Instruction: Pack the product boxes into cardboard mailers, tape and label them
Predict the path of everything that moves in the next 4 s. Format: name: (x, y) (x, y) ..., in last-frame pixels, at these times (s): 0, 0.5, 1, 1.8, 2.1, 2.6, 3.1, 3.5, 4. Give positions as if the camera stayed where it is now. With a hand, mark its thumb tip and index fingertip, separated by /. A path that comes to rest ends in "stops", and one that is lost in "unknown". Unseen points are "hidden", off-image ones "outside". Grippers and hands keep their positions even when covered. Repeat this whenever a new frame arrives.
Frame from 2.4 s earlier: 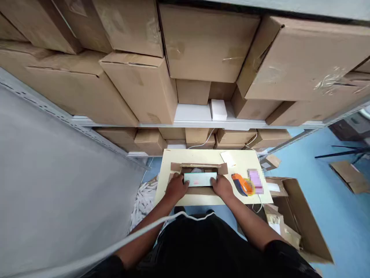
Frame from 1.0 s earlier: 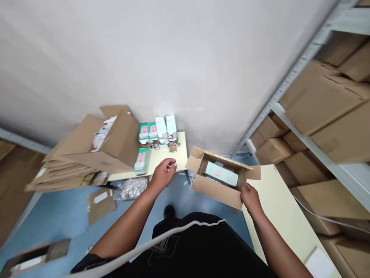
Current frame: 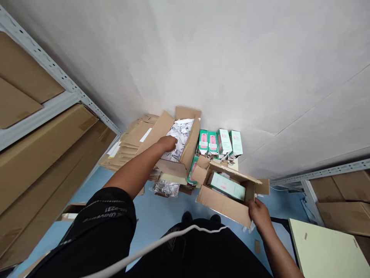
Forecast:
brown cardboard mailer box: (228, 192) (223, 187) (262, 222) outside outside outside outside outside outside
mint green product box: (228, 187) (226, 182) (295, 239) outside outside outside outside stops
crumpled white packing paper: (176, 144) (189, 146) (268, 217) outside outside outside outside stops
left hand: (175, 149)/(176, 145) (186, 147)/(186, 142) (228, 181)/(230, 167) (348, 267)/(333, 262) outside/(354, 276) outside outside outside outside

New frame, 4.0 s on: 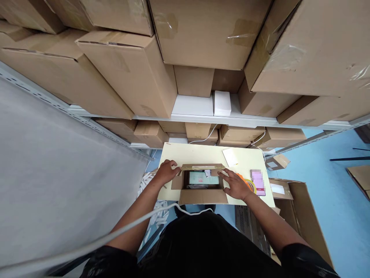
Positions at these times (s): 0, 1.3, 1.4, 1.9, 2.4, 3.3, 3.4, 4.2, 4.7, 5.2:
brown cardboard mailer box: (202, 183) (203, 178) (203, 173) (201, 177) stops
orange and blue tape dispenser: (248, 184) (248, 184) (248, 184) (248, 184) (242, 184) (209, 174) (209, 174) (206, 176) (204, 175) (237, 176)
left hand: (179, 166)/(176, 168) (181, 200)/(186, 185) (186, 191)/(185, 180) (187, 178)/(184, 162) (192, 177)/(195, 176) (188, 168)/(193, 171) (187, 166)/(192, 169) (178, 175)/(181, 174) (188, 184)/(188, 167) (190, 184)/(188, 166)
right hand: (227, 188)/(218, 173) (220, 170)/(216, 159) (221, 169)/(217, 160) (217, 183)/(220, 180) (238, 186)/(240, 187) (206, 175)/(213, 179) (205, 174)/(212, 178) (202, 176)/(211, 179) (198, 175)/(207, 176) (234, 173)/(244, 178)

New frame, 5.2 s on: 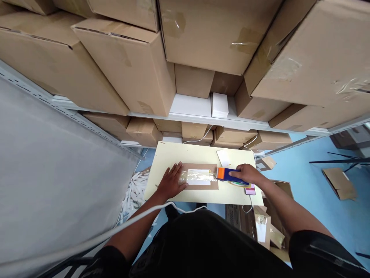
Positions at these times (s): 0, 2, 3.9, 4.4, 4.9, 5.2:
brown cardboard mailer box: (198, 177) (193, 176) (188, 175) (186, 173) (187, 166) (189, 164)
orange and blue tape dispenser: (231, 176) (239, 179) (225, 210) (223, 200) (214, 194) (210, 190)
left hand: (186, 184)/(184, 166) (180, 169)/(177, 169) (214, 173)/(217, 168) (168, 186)/(182, 176) (185, 189)/(190, 169) (192, 185)/(193, 165)
right hand: (229, 173)/(238, 178) (221, 181)/(224, 178) (214, 203)/(206, 205) (214, 191)/(205, 193) unknown

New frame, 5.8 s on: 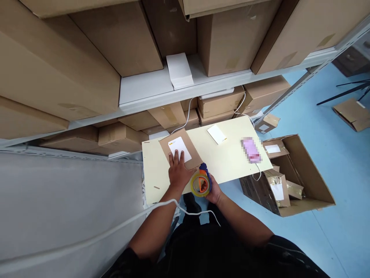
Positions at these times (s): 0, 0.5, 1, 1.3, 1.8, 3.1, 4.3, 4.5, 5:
brown cardboard mailer box: (180, 152) (176, 157) (181, 151) (187, 159) (186, 160) (181, 165) (180, 160) stops
orange and blue tape dispenser: (201, 181) (207, 156) (209, 180) (210, 164) (210, 161) (213, 169) (211, 185) (230, 168) (233, 165)
left hand: (196, 167)/(183, 152) (179, 175)/(180, 156) (191, 163)/(180, 148) (191, 185)/(189, 163) (186, 185)/(189, 163) (184, 190)/(189, 171) (181, 178)/(182, 161) (175, 172)/(176, 160) (165, 175)/(165, 172)
right hand: (208, 173)/(199, 175) (208, 147)/(203, 154) (214, 171)/(205, 174) (214, 156)/(207, 161) (213, 154)/(207, 160) (215, 159)/(209, 166) (211, 184)/(215, 188) (225, 176)/(228, 176) (223, 177)/(223, 167)

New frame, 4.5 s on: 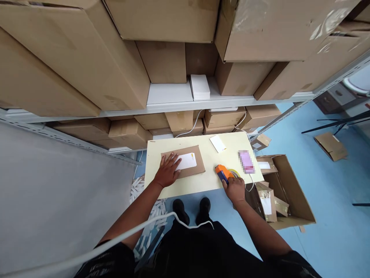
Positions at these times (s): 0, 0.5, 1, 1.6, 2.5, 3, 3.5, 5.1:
brown cardboard mailer box: (182, 162) (183, 164) (184, 164) (190, 163) stops
white shipping label: (218, 144) (218, 144) (218, 144) (218, 144) (218, 144) (215, 140) (218, 142) (224, 152)
left hand: (180, 171)/(182, 159) (170, 172)/(168, 171) (170, 161)/(169, 160) (171, 177)/(171, 165) (220, 149)/(219, 146) (221, 147)/(219, 145) (221, 142)/(217, 143) (221, 148)/(228, 144)
right hand: (223, 181)/(225, 182) (222, 181)/(222, 172) (196, 156)/(196, 155) (205, 165)/(207, 163) (240, 153)/(237, 155) (244, 151)/(242, 154) (239, 152)/(237, 155) (230, 148)/(229, 151)

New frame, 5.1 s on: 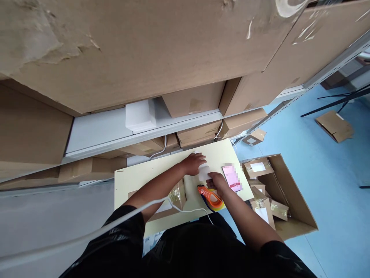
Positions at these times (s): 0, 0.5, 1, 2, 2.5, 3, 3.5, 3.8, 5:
white shipping label: (204, 173) (206, 162) (208, 158) (218, 161) (164, 182) (136, 214) (126, 242) (144, 245) (171, 240)
left hand: (199, 172)/(207, 165) (195, 168)/(196, 157) (196, 162)/(201, 153) (200, 158)/(200, 156) (153, 191)/(162, 188) (81, 262)/(100, 249) outside outside outside
right hand: (208, 172)/(208, 176) (212, 160)/(214, 162) (214, 154)/(215, 156) (222, 171)/(222, 172) (166, 205)/(167, 195) (116, 226)/(130, 210) (99, 267)/(122, 234) (124, 269)/(140, 239) (162, 258)/(166, 243)

